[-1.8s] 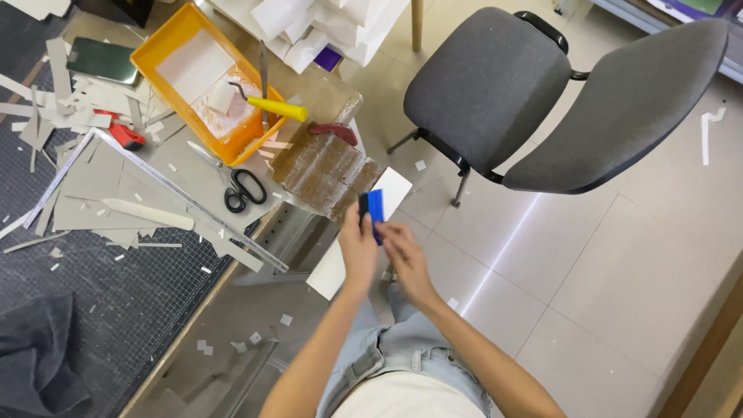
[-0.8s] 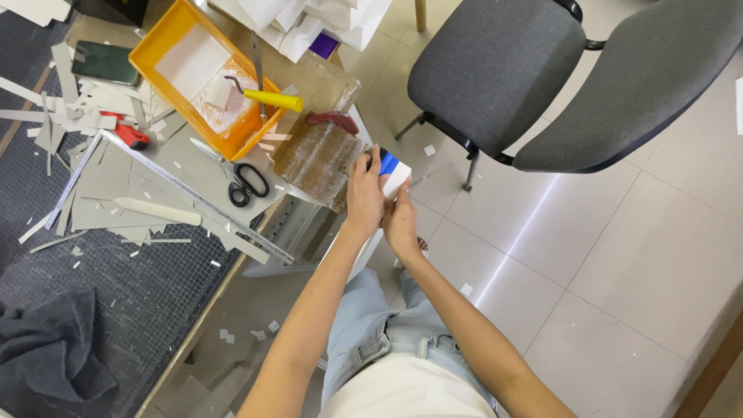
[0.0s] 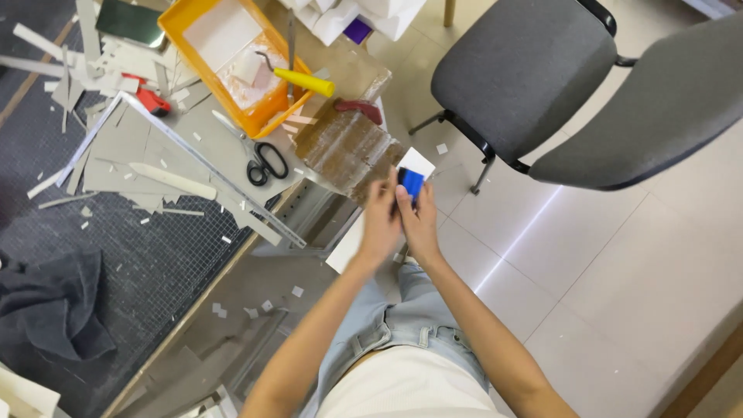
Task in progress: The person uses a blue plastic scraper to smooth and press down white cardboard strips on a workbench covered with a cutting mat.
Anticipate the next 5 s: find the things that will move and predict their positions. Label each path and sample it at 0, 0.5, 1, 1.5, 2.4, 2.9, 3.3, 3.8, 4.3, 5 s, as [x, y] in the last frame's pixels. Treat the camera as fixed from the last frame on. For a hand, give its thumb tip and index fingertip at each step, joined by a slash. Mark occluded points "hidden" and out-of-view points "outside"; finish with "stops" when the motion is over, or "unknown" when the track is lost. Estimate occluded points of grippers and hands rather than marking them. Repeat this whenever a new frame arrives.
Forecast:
white cardboard box tray: [380, 211] [387, 219] [387, 214] [407, 189] [422, 161] stops
blue plastic scraper: [410, 186] [406, 174] [388, 197] [404, 178] [379, 197] [445, 136] [427, 164] [385, 210] [382, 215] [402, 192]
left hand: [401, 200]/[387, 166] [376, 259]/[343, 247] [367, 254]/[340, 247] [385, 227]/[359, 220] [405, 210]/[377, 201] stops
right hand: [408, 185]/[408, 175] [403, 181]/[391, 160] [387, 204]/[373, 197] [402, 185]/[386, 174] [384, 201]/[379, 190] [435, 154]/[437, 135] [414, 178]/[418, 158] [388, 211]/[386, 191] [385, 217]/[386, 197] [397, 203]/[397, 185]

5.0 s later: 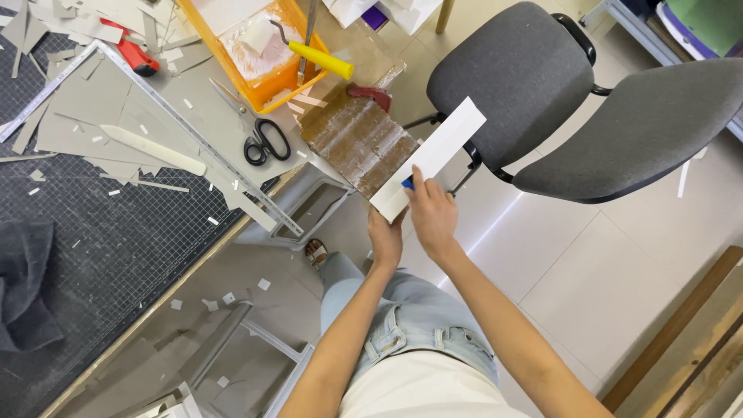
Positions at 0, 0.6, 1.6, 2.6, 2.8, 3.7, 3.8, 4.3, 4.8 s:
white cardboard box tray: [427, 160] [419, 173] [383, 207] [381, 206] [381, 207] [405, 180] [416, 169] [431, 164] [430, 167]
blue plastic scraper: [412, 183] [391, 206] [432, 167] [453, 139] [424, 167] [445, 193] [440, 189] [441, 212] [412, 227]
left hand: [405, 204]/[384, 194] [394, 219]/[377, 212] [365, 256]/[341, 241] [363, 256]/[340, 243] [366, 255]/[343, 242] [385, 227]/[366, 217] [396, 217]/[373, 206] [444, 183]/[466, 162] [432, 181]/[452, 158]
right hand: [406, 194]/[408, 176] [390, 208]/[388, 189] [430, 166]/[436, 148] [442, 148]/[447, 129] [421, 172]/[421, 153] [459, 169]/[451, 172] [452, 167]/[447, 165] [439, 208]/[450, 200] [404, 221]/[417, 218]

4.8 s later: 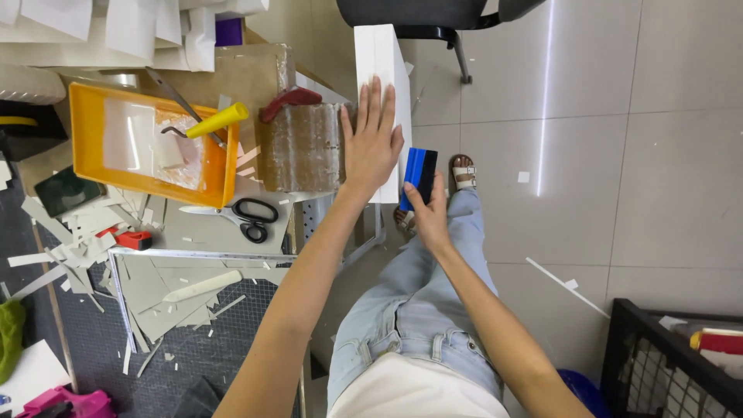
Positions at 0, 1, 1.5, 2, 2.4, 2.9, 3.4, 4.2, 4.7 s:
blue plastic scraper: [418, 179] [411, 173] [413, 95] [409, 12] outside outside [411, 23] [409, 197] [411, 97]
left hand: [397, 123]/[392, 85] [398, 121]/[391, 85] [397, 119]/[383, 85] [397, 129]/[384, 85] [395, 131]/[385, 83] [397, 128]/[382, 83] [396, 128]/[384, 83] [394, 114]/[387, 89] [406, 204]/[386, 162]
right hand: [406, 182]/[416, 167] [401, 178]/[412, 157] [400, 106]/[415, 86] [399, 17]/outside outside outside [418, 13]/[412, 16] [422, 201]/[427, 196] [419, 104]/[402, 68]

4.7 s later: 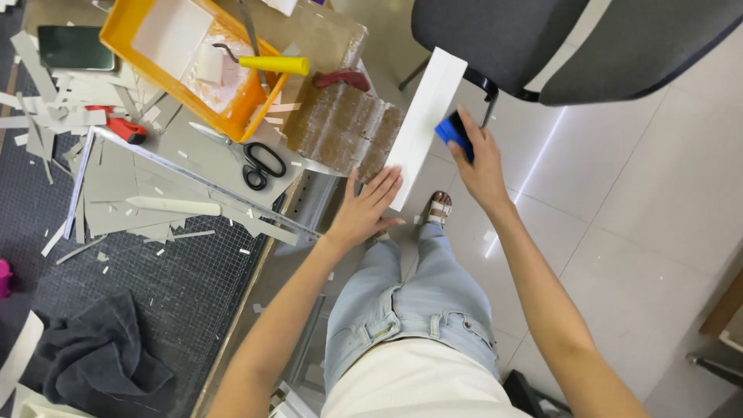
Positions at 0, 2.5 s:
white cardboard box tray: [420, 129] outside
left hand: [406, 219]/[408, 177] outside

